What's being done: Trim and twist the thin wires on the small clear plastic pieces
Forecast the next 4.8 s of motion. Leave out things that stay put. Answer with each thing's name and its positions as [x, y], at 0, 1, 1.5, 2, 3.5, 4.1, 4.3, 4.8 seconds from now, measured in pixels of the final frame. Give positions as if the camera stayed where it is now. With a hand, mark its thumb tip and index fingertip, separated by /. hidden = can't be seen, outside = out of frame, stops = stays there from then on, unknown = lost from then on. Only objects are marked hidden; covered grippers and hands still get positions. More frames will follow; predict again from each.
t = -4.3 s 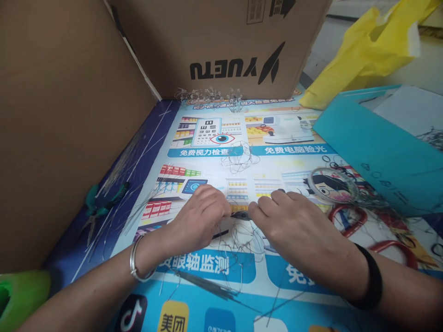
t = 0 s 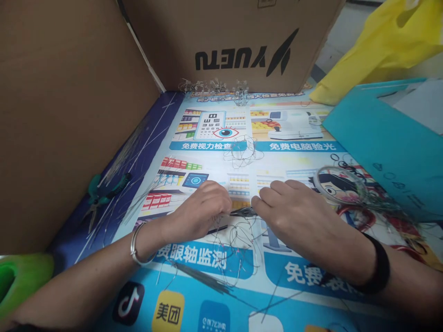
yellow-handled needle-nose pliers: [253, 211] [252, 211] [267, 201] [259, 207] [254, 207] stops
small clear plastic piece with thin wires: [228, 215] [230, 214] [231, 202] [231, 203] [235, 208] [232, 209] stops
left hand: [228, 212]/[229, 219] [226, 211]/[229, 218] [222, 201]/[225, 202] [221, 201]/[224, 202] [227, 206]/[229, 209] [225, 205]/[228, 206] [224, 205]/[224, 206] [219, 205]/[221, 204]
right hand: [266, 208]/[263, 212] [266, 207]/[265, 213] [261, 207]/[269, 209] [254, 218]/[261, 215] [251, 212]/[250, 210] [248, 213]/[247, 211] stops

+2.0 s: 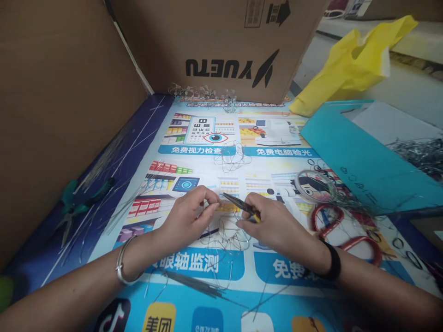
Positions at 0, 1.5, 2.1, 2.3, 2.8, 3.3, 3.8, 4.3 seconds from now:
yellow-handled needle-nose pliers: [248, 209] [243, 209] [241, 210] stops
left hand: [213, 205]/[215, 206] [219, 209]/[221, 212] [217, 209]/[219, 210] [216, 208]/[215, 209] [210, 209]/[213, 208] [210, 211]/[216, 210] [215, 212]/[222, 211] [219, 212]/[224, 211]
right hand: [244, 220]/[250, 217] [241, 214]/[240, 212] [239, 215]/[238, 214] [238, 215]/[238, 213] [238, 216]/[237, 214] [239, 216]/[235, 211] stops

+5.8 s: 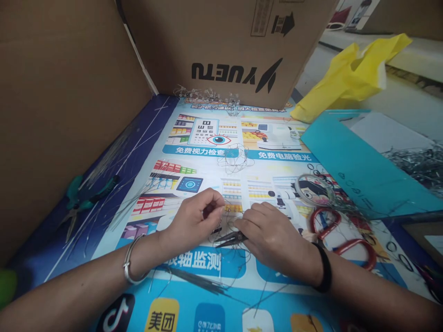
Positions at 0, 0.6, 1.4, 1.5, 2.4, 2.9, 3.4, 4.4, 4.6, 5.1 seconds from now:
yellow-handled needle-nose pliers: [239, 237] [240, 231] [252, 222] [252, 222] [256, 208] [257, 207] [258, 208] [257, 210] [255, 210] [244, 228]
small clear plastic piece with thin wires: [228, 217] [229, 213] [229, 211] [229, 211] [229, 207] [230, 207] [231, 208] [231, 210] [231, 210] [229, 215]
right hand: [244, 231]/[238, 230] [243, 232]/[241, 231] [246, 223]/[244, 222] [246, 225]/[242, 223] [245, 217]/[242, 199] [249, 212]/[242, 203] [249, 211]/[241, 208] [248, 213]/[241, 209] [248, 213]/[241, 210] [248, 226]/[237, 223]

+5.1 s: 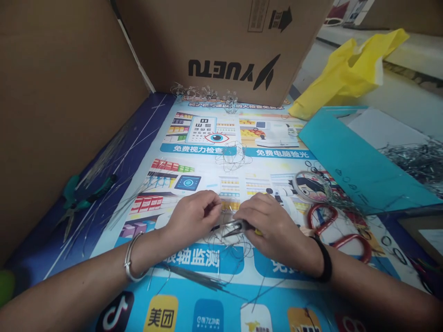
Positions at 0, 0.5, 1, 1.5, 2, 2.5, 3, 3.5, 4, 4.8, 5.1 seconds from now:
yellow-handled needle-nose pliers: [242, 225] [235, 244] [235, 234] [231, 245] [232, 250] [233, 244] [234, 248] [232, 250] [237, 244] [248, 215] [249, 212]
left hand: [216, 206]/[217, 211] [215, 208]/[217, 210] [215, 209]/[216, 212] [216, 211]/[217, 217] [216, 212]/[216, 218] [217, 213]/[216, 219] [219, 214]/[217, 220] [221, 215]/[217, 223] [221, 219]/[218, 225] [221, 218]/[219, 221] [221, 217]/[221, 223]
right hand: [246, 223]/[235, 221] [241, 237]/[228, 233] [239, 231]/[233, 231] [233, 234]/[231, 235] [233, 238]/[231, 238] [238, 234]/[236, 237] [236, 239]/[233, 237] [235, 237]/[231, 236] [241, 234]/[237, 234] [245, 216]/[242, 220] [246, 213]/[245, 217]

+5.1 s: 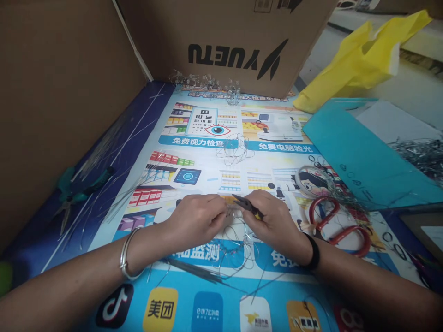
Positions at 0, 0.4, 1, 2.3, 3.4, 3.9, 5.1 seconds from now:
yellow-handled needle-nose pliers: [251, 207] [251, 206] [251, 205] [280, 175] [254, 206] stops
right hand: [248, 208]/[247, 212] [248, 208]/[245, 210] [250, 208]/[241, 202] [275, 176]/[258, 183] [261, 209]/[257, 203] [263, 208]/[262, 210] [268, 207]/[260, 206]

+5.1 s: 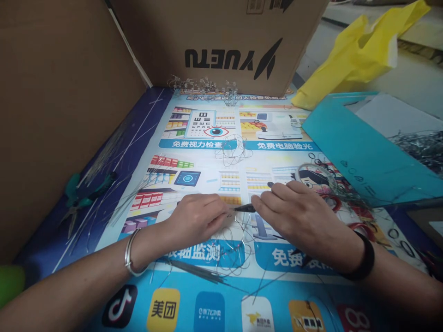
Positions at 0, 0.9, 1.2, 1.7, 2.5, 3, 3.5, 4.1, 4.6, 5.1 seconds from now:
yellow-handled needle-nose pliers: [253, 207] [258, 209] [253, 215] stops
small clear plastic piece with thin wires: [232, 212] [236, 215] [230, 219] [231, 221] [229, 220] [230, 220] [232, 220] [229, 218] stops
right hand: [266, 206]/[259, 206] [266, 207]/[266, 209] [259, 214]/[259, 214] [258, 215]/[258, 217] [259, 215]/[258, 217] [260, 214]/[256, 216] [262, 212]/[262, 218] [262, 210]/[259, 213] [260, 212]/[256, 212] [260, 213]/[252, 208]

